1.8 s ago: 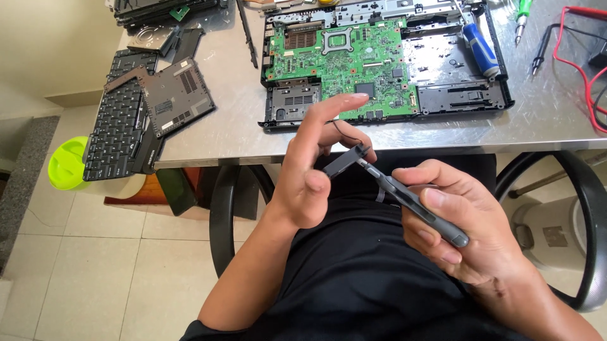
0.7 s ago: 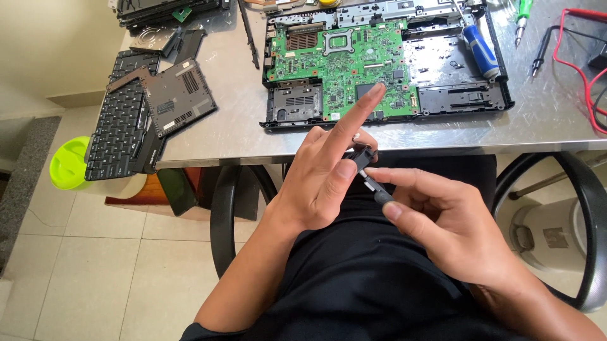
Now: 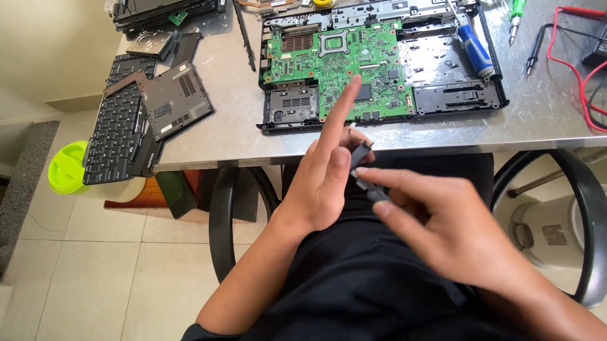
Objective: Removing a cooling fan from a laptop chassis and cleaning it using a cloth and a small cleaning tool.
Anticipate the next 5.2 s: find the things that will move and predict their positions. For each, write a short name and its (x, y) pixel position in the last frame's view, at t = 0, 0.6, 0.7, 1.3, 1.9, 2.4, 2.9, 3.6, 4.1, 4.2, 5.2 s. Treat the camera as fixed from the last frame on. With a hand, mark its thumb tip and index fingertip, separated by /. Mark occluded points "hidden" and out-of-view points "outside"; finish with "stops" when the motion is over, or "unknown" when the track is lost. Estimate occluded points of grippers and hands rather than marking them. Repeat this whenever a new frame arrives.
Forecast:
black laptop cooling fan: (358, 155) (380, 173) (381, 173) (368, 161) (362, 153) (368, 169) (379, 175) (360, 152) (362, 158) (362, 160) (385, 183)
grey-handled small blade tool: (377, 194) (457, 134) (454, 123) (449, 140) (455, 134) (479, 148) (475, 156) (536, 192) (510, 239) (503, 235) (515, 212)
left hand: (342, 154)/(357, 84) (363, 143)/(396, 119) (362, 143)/(393, 119) (340, 133)/(372, 110) (325, 152)/(375, 117) (328, 157)/(390, 146) (348, 162)/(402, 174) (347, 215)/(322, 109) (346, 204)/(325, 128) (352, 208)/(324, 130) (397, 193)/(375, 171)
right hand: (378, 207)/(358, 173) (418, 153)/(410, 134) (412, 148)/(410, 130) (407, 153)/(403, 145) (463, 130)/(440, 137) (444, 160)/(456, 135) (440, 159)/(438, 143) (544, 210)/(543, 177) (489, 249)/(518, 224) (477, 235)/(503, 215) (472, 208)/(492, 188)

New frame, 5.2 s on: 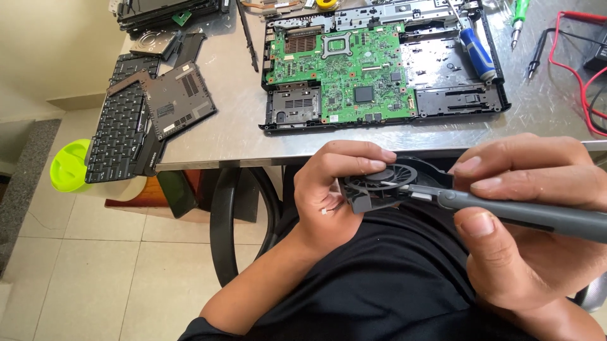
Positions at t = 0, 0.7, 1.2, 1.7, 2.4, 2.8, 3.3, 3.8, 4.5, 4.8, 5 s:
black laptop cooling fan: (387, 183) (388, 186) (380, 180) (385, 188) (379, 186) (380, 184) (380, 184) (388, 194) (382, 185) (377, 186) (373, 190)
grey-handled small blade tool: (517, 212) (524, 216) (514, 236) (512, 236) (507, 238) (531, 229) (499, 229) (516, 222) (524, 235) (511, 232) (495, 226)
left hand: (398, 193)/(377, 170) (399, 192)/(378, 171) (378, 171)/(369, 166) (390, 191)/(379, 173) (386, 191)/(372, 171) (375, 171)/(369, 171) (393, 190)/(375, 172) (395, 187)/(382, 181) (396, 187)/(373, 171) (389, 185)/(364, 171) (377, 182)/(366, 175)
right hand: (474, 208)/(493, 189) (468, 205)/(501, 194) (469, 237)/(495, 215) (441, 219)/(470, 208) (437, 221)/(452, 212) (536, 222)/(543, 218) (433, 215)/(457, 204) (447, 213)/(474, 200) (497, 242)/(524, 217) (459, 223)/(501, 204) (431, 220)/(463, 196)

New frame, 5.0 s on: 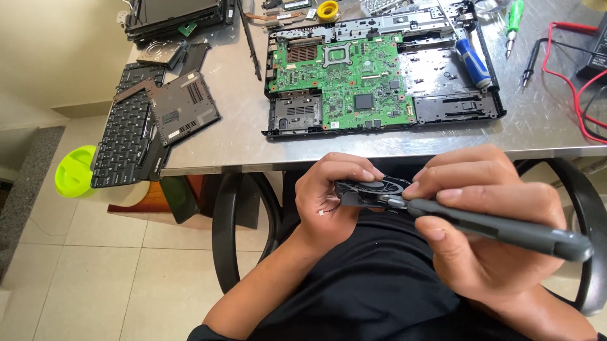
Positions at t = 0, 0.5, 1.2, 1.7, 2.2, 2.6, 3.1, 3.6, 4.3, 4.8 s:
black laptop cooling fan: (373, 192) (377, 193) (385, 195) (383, 200) (374, 199) (381, 200) (380, 195) (383, 195) (381, 201) (380, 201)
grey-handled small blade tool: (488, 224) (525, 226) (521, 247) (529, 212) (486, 236) (494, 205) (534, 167) (522, 203) (488, 232) (513, 240)
left hand: (377, 185)/(366, 179) (389, 192)/(367, 177) (390, 190)/(377, 181) (380, 185)/(374, 186) (379, 190)/(369, 187) (380, 189)/(376, 187) (393, 204)/(375, 183) (398, 195)/(376, 182) (354, 185)/(377, 187) (382, 207)/(370, 191)
right hand: (428, 220)/(458, 197) (482, 218)/(518, 204) (463, 231)/(488, 215) (496, 209)/(510, 194) (427, 234)/(457, 208) (436, 213)/(463, 192) (524, 182)/(508, 161) (477, 216)/(486, 186) (415, 227)/(448, 205) (448, 235)/(473, 213)

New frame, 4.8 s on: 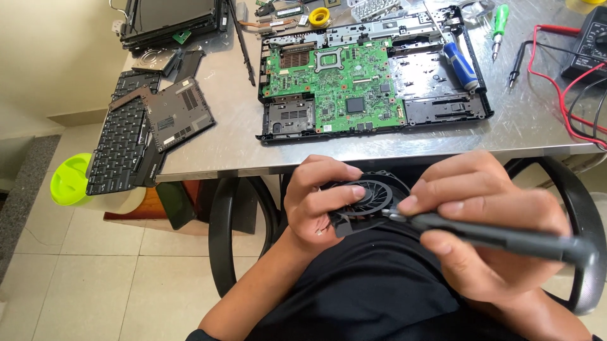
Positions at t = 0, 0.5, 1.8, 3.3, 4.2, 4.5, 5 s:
black laptop cooling fan: (368, 201) (367, 198) (370, 211) (376, 195) (372, 193) (371, 195) (368, 188)
grey-handled small blade tool: (493, 235) (514, 214) (479, 213) (479, 169) (466, 213) (475, 173) (507, 213)
left hand: (370, 207)/(358, 192) (373, 195)/(354, 184) (360, 202)/(368, 198) (344, 187)/(373, 181) (351, 177)/(369, 179) (346, 187)/(372, 180) (361, 177)/(365, 173)
right hand: (432, 233)/(455, 210) (521, 226)/(523, 198) (426, 225)/(450, 201) (448, 182)/(451, 168) (416, 217)/(445, 196) (441, 186)/(444, 171) (467, 210)/(492, 193)

